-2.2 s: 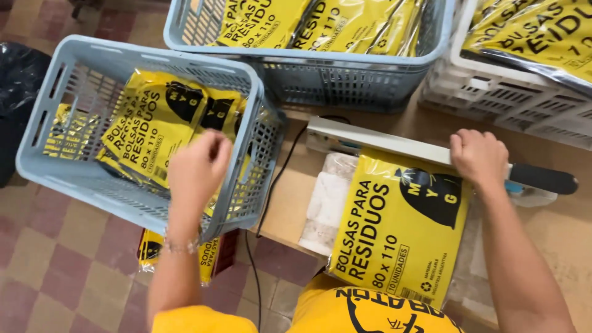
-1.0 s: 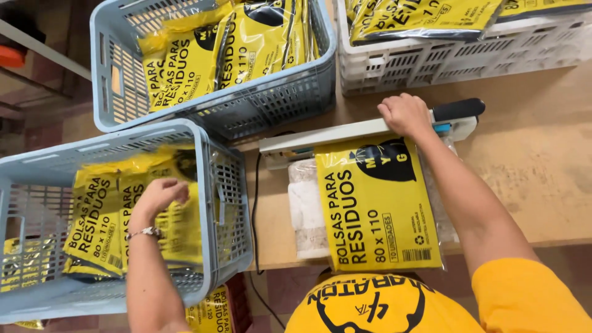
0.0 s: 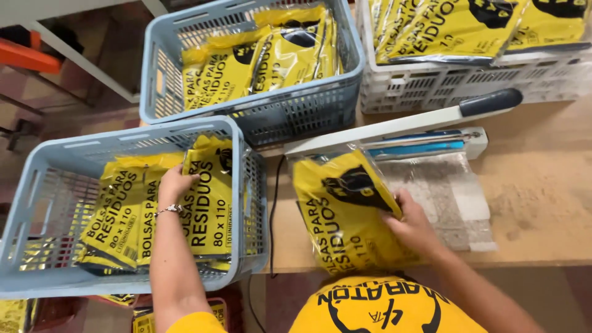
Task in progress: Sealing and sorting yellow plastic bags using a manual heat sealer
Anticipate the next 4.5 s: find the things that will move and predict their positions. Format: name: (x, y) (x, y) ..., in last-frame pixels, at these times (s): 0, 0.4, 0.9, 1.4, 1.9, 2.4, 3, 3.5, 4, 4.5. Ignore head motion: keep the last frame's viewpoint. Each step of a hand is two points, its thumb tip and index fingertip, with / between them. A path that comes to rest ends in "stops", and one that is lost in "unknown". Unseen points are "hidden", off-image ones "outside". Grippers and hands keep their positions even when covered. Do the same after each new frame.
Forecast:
heat sealer lever with black handle: (402, 124) (402, 124) (402, 124) (402, 124) (402, 124) (402, 124) (391, 139) (391, 136) stops
yellow pack of trash bags: (350, 213) (297, 24) (303, 48) stops
yellow pack of trash bags: (209, 199) (177, 181) (362, 206) (408, 211) (393, 208) stops
yellow pack of trash bags: (153, 211) (153, 211) (153, 211) (153, 211) (153, 211) (153, 211) (153, 211) (153, 211) (175, 207) (176, 209)
left hand: (202, 177)/(191, 170) (151, 163)/(144, 160) (310, 208)/(299, 195) (357, 169)/(361, 171) (337, 161)/(333, 167) (338, 163)/(335, 168) (339, 159)/(336, 167) (223, 167)/(221, 179) (174, 188)/(143, 196) (168, 196)/(149, 209)
right hand: (374, 214)/(382, 201) outside (407, 162)/(402, 130) (454, 158)/(446, 162) (433, 148)/(436, 145) (436, 134)/(437, 134) (395, 119)/(399, 121) (392, 117)/(401, 123) (393, 112)/(400, 122) (395, 113)/(403, 124)

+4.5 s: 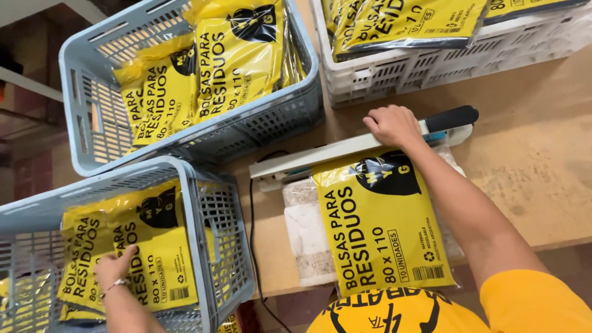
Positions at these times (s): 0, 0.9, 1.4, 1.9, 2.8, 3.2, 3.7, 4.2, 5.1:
heat sealer lever with black handle: (363, 144) (391, 147) (391, 147) (391, 147) (391, 147) (391, 147) (372, 147) (364, 149) (363, 147)
yellow pack of trash bags: (381, 220) (379, 215) (332, 204) (238, 72) stops
yellow pack of trash bags: (155, 245) (169, 249) (69, 292) outside (374, 227) stops
left hand: (137, 247)/(120, 263) (151, 232)/(149, 238) (44, 294)/(27, 312) outside (309, 184)/(308, 189) (306, 180)/(307, 186) (302, 183)/(303, 185) (302, 180)/(303, 190) (173, 238)/(153, 245)
right hand: (364, 119)/(375, 129) (396, 216)/(428, 190) (366, 220)/(370, 190) outside/(331, 270) (405, 152)/(411, 146) (389, 150)/(396, 154) (370, 123)/(379, 120) (370, 125)/(376, 123) (367, 125)/(377, 128)

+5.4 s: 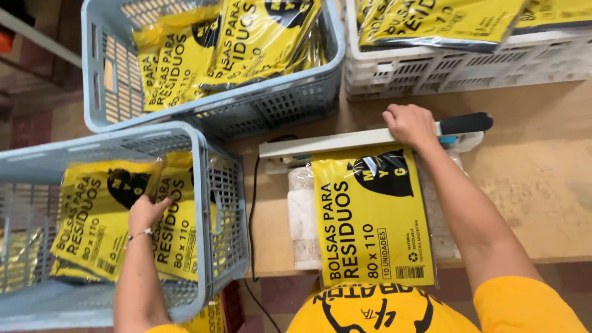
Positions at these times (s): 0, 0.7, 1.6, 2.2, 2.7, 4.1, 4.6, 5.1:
heat sealer lever with black handle: (375, 137) (397, 123) (397, 123) (397, 123) (397, 123) (379, 140) stops
yellow pack of trash bags: (372, 217) (372, 217) (232, 61) (260, 45) stops
yellow pack of trash bags: (178, 222) (180, 218) outside (355, 243) (380, 224) stops
left hand: (173, 202)/(155, 206) (176, 198)/(156, 197) outside (334, 243)/(322, 239) (325, 179)/(321, 184) (319, 166)/(316, 174) (198, 201)/(195, 210) (197, 214)/(187, 212)
right hand: (385, 114)/(391, 118) (394, 169)/(406, 153) (309, 57)/(305, 36) (394, 204)/(391, 178) (419, 170)/(420, 167) (387, 117)/(395, 121) stops

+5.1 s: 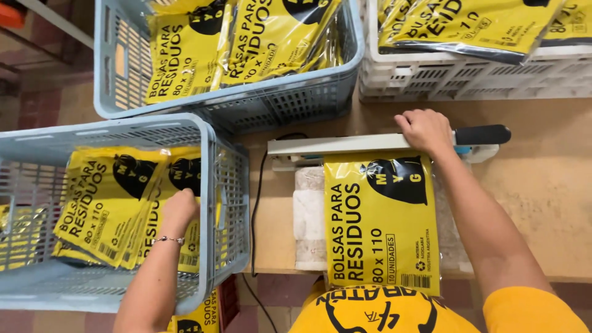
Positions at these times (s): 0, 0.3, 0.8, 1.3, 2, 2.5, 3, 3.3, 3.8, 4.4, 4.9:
heat sealer lever with black handle: (387, 142) (388, 142) (389, 141) (406, 126) stops
yellow pack of trash bags: (381, 225) (381, 225) (381, 225) (384, 222) (341, 89) (240, 40) stops
yellow pack of trash bags: (153, 213) (157, 213) (186, 217) (190, 214) (192, 207) (196, 207) (190, 208) (189, 201) (219, 217) (391, 223) (381, 215)
left hand: (199, 205)/(190, 203) (196, 200)/(194, 202) (203, 195)/(202, 201) (187, 183)/(167, 184) (173, 193)/(167, 195) (140, 206)/(135, 210) (179, 179)/(161, 177) (178, 180)/(171, 182) (187, 271)/(163, 281) (353, 192)/(348, 189) (326, 162)/(322, 167)
right hand: (397, 118)/(405, 128) (397, 116)/(406, 127) (399, 116)/(411, 124) (406, 200)/(435, 190) (377, 80)/(417, 48) (357, 131)/(354, 116) (402, 202)/(395, 193) (396, 213)/(390, 204) (355, 242)/(350, 197) (447, 185)/(435, 189) (428, 143)/(436, 140)

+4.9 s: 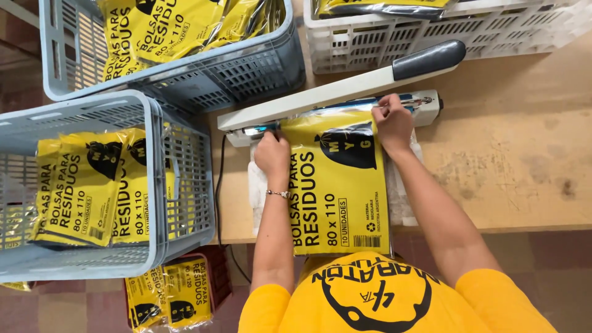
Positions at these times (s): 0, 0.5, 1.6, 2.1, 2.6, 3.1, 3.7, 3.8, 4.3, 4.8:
heat sealer lever with black handle: (342, 90) (342, 92) (334, 107) (336, 106) (330, 109) (331, 99) (342, 93) stops
yellow pack of trash bags: (337, 183) (338, 185) (333, 186) (333, 186) (333, 186) (333, 186) (318, 195) (308, 191) (116, 11) (182, 25)
yellow pack of trash bags: (130, 190) (130, 190) (79, 190) (94, 189) (143, 182) (144, 184) (119, 180) (99, 182) (13, 213) (319, 198)
left hand: (278, 135)/(276, 141) (277, 140)/(277, 145) (104, 186)/(102, 193) (114, 189)/(114, 201) (146, 168)/(126, 165) (137, 163)/(125, 167) (101, 166)/(88, 165) (57, 174)/(50, 180) outside (254, 183)/(256, 175)
right hand: (372, 110)/(379, 106) (334, 83)/(346, 84) (334, 85)/(349, 92) (337, 86)/(351, 92) (337, 86)/(349, 91) (342, 81)/(345, 85) (333, 201)/(343, 191) (322, 195)/(323, 191) (129, 50)/outside (352, 164)/(343, 155)

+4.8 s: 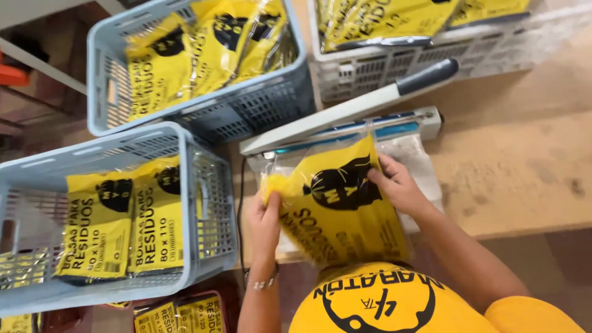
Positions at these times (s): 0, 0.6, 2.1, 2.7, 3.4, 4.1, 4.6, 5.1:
heat sealer lever with black handle: (350, 108) (350, 108) (343, 129) (334, 128) (337, 129) (339, 120) stops
yellow pack of trash bags: (338, 208) (351, 203) (354, 205) (354, 205) (354, 205) (355, 200) (291, 160) (206, 73)
yellow pack of trash bags: (157, 217) (157, 217) (157, 217) (163, 213) (167, 212) (63, 219) (145, 245) (214, 267)
left hand: (276, 195)/(277, 189) (297, 165)/(295, 170) (215, 191)/(214, 197) (157, 206)/(135, 216) (167, 199)/(152, 201) (19, 261)/outside unknown
right hand: (368, 167)/(359, 160) (383, 146)/(390, 138) (350, 111)/(360, 116) (346, 108)/(355, 115) (349, 111)/(358, 116) (368, 195)/(394, 188) (317, 151)/(326, 130) (314, 275)/(256, 176)

